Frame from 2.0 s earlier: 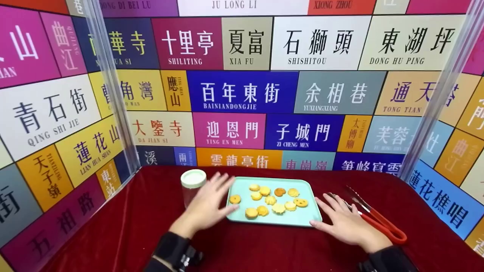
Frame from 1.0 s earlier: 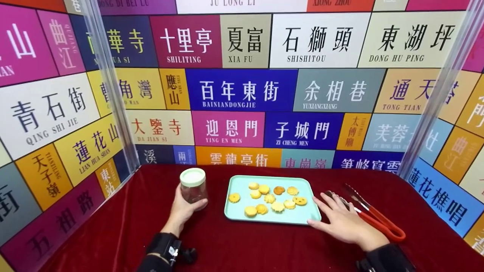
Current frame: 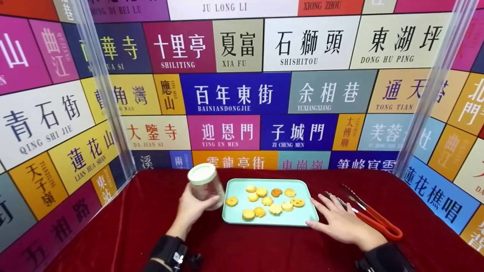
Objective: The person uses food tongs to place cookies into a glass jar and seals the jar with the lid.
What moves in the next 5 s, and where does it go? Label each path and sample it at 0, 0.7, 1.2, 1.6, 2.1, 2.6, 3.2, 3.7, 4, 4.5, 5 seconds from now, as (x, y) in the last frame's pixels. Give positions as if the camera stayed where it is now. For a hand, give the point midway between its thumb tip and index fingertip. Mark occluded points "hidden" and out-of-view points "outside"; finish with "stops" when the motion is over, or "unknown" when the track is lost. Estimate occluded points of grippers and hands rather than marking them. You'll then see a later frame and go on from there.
clear glass jar: (208, 192) (251, 211) (265, 233) (266, 236) stops
pale green jar lid: (202, 174) (249, 190) (265, 210) (266, 214) stops
left hand: (214, 185) (258, 203) (275, 220) (274, 223) (274, 221) (274, 221) (275, 222) (276, 224) stops

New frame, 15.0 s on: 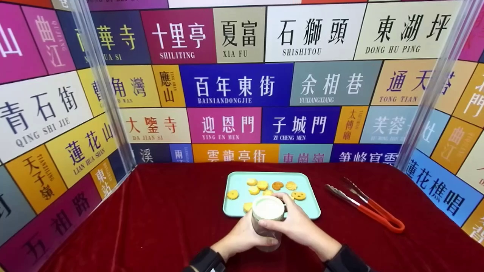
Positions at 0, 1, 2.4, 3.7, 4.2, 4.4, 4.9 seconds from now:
pale green jar lid: (268, 208) (268, 208) (268, 207) (287, 189) (298, 185) (301, 187) (301, 198)
right hand: (269, 203) (270, 203) (270, 203) (288, 184) (296, 179) (298, 179) (298, 193)

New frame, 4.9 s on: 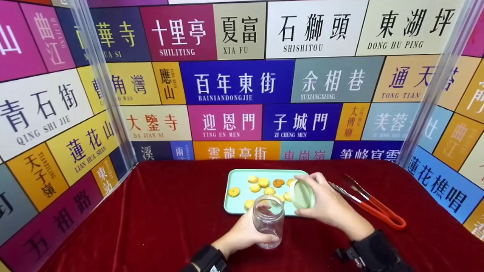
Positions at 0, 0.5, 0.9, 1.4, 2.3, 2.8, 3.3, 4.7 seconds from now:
pale green jar lid: (302, 195) (304, 230) (304, 232) (305, 235) stops
red-handled metal tongs: (370, 203) (370, 203) (370, 203) (370, 203) (370, 203) (370, 203) (373, 208) (342, 191)
right hand: (299, 190) (307, 231) (308, 234) (310, 237) (354, 196) (373, 199) (376, 210) (340, 193)

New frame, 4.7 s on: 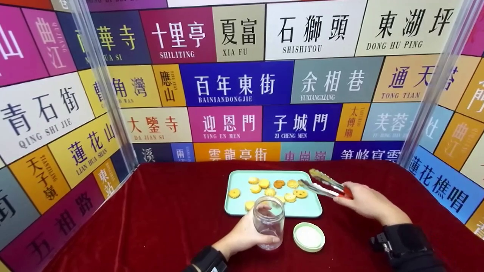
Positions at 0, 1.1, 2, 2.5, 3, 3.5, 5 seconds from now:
red-handled metal tongs: (342, 192) (333, 201) (332, 202) (335, 200) (338, 203) (332, 203) (331, 191)
round golden cookie with dark spots: (300, 193) (301, 193) (302, 192) (308, 200) (313, 196) (305, 194) (303, 176)
right hand: (341, 193) (331, 200) (330, 202) (332, 201) (335, 204) (330, 203) (330, 192)

